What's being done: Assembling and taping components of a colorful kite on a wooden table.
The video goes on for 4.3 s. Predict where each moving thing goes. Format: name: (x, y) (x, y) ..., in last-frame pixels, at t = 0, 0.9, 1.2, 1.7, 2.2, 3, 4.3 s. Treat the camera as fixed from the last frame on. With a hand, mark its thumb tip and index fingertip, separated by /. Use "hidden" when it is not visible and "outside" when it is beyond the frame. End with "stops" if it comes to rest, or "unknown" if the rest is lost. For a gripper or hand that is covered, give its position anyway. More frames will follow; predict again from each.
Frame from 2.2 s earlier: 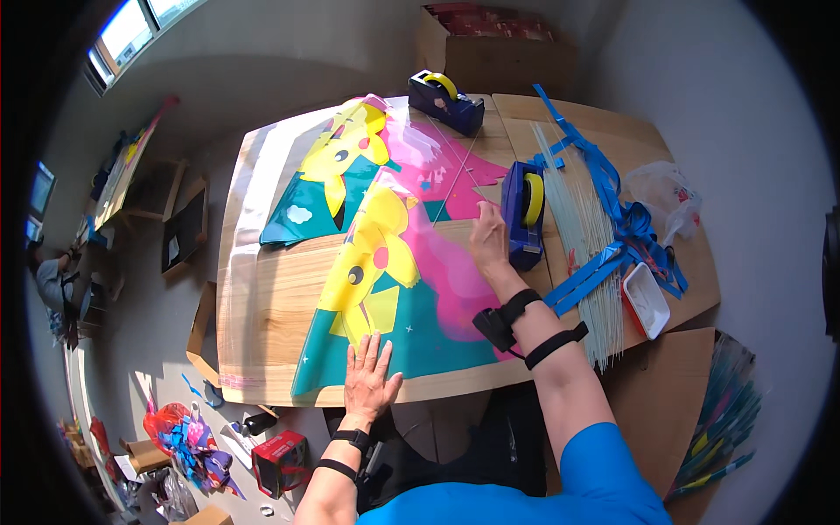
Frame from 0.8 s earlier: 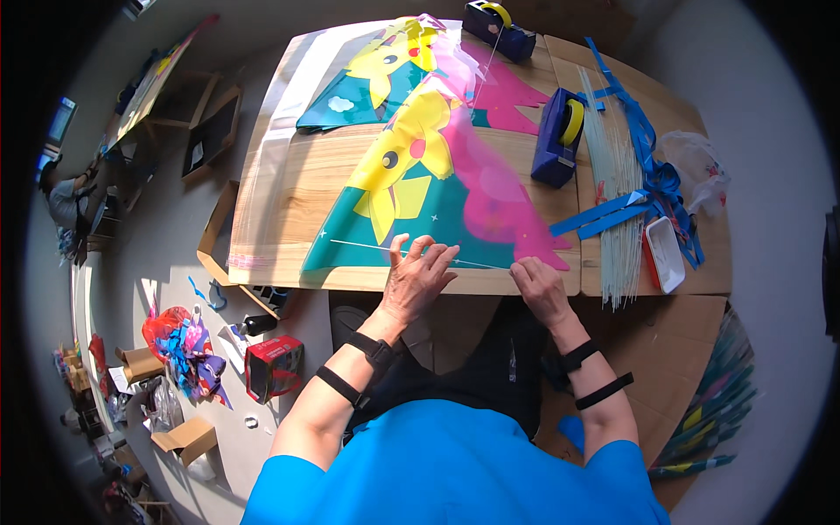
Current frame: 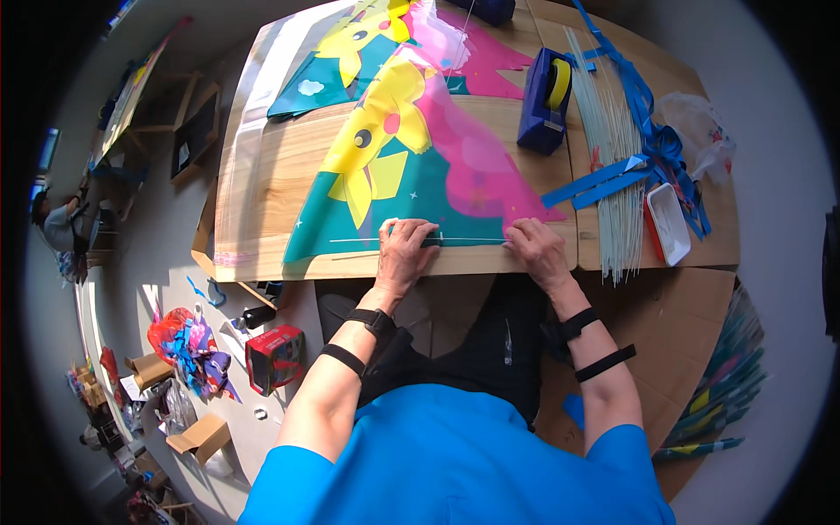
thin white kite rod: (427, 239) (438, 237) (437, 236) (438, 237) (448, 238) (448, 236) (440, 237)
right hand: (512, 242)/(513, 234) (479, 235)/(479, 234) (479, 235)/(479, 234) (477, 234)/(477, 232) (485, 233)/(485, 231) stops

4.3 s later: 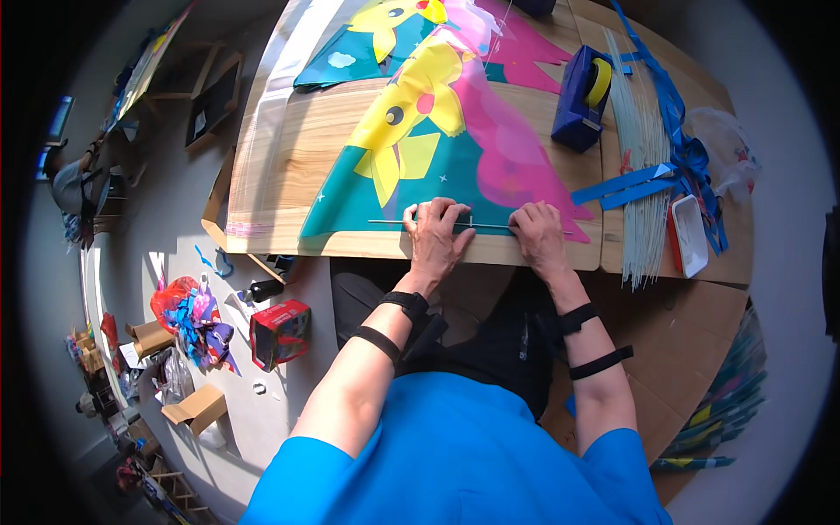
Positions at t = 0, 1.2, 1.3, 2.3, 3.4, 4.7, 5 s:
blue ribbon strips: (622, 186) (622, 186) (622, 186) (622, 186) (622, 186) (637, 172) (645, 176)
right hand: (515, 226)/(516, 224) (512, 225)/(513, 222) (512, 225)/(513, 222) (512, 225)/(513, 223) (514, 226)/(514, 222) (647, 193)/(646, 198) (637, 201)/(635, 201)

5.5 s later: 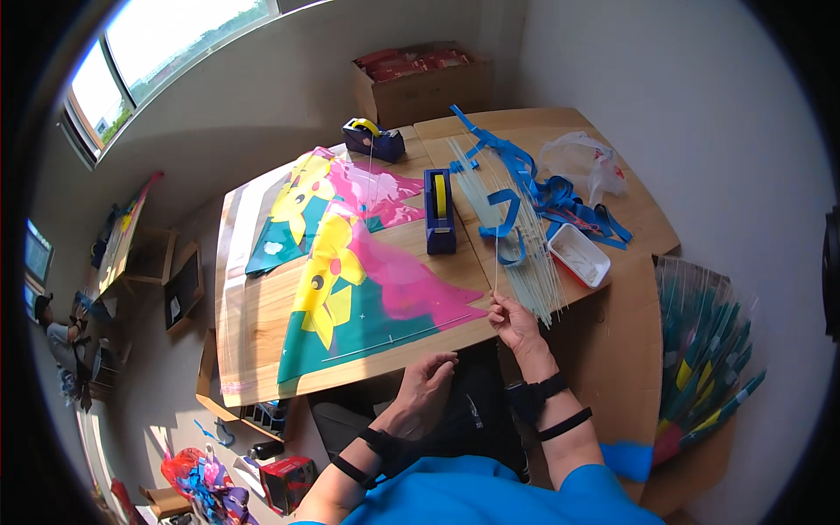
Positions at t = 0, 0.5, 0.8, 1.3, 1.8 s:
thin white kite rod: (497, 256) (453, 294) (455, 310) (450, 316) (448, 308)
blue ribbon strips: (504, 224) (502, 246) stops
left hand: (449, 364)/(454, 356) (449, 374)/(452, 370) (455, 388)/(456, 386) (458, 371)/(460, 375) (456, 374)/(459, 378)
right hand: (497, 291)/(492, 291) (455, 381)/(449, 382) (456, 410)/(452, 412) (474, 380)/(467, 394) (447, 225)/(449, 230)

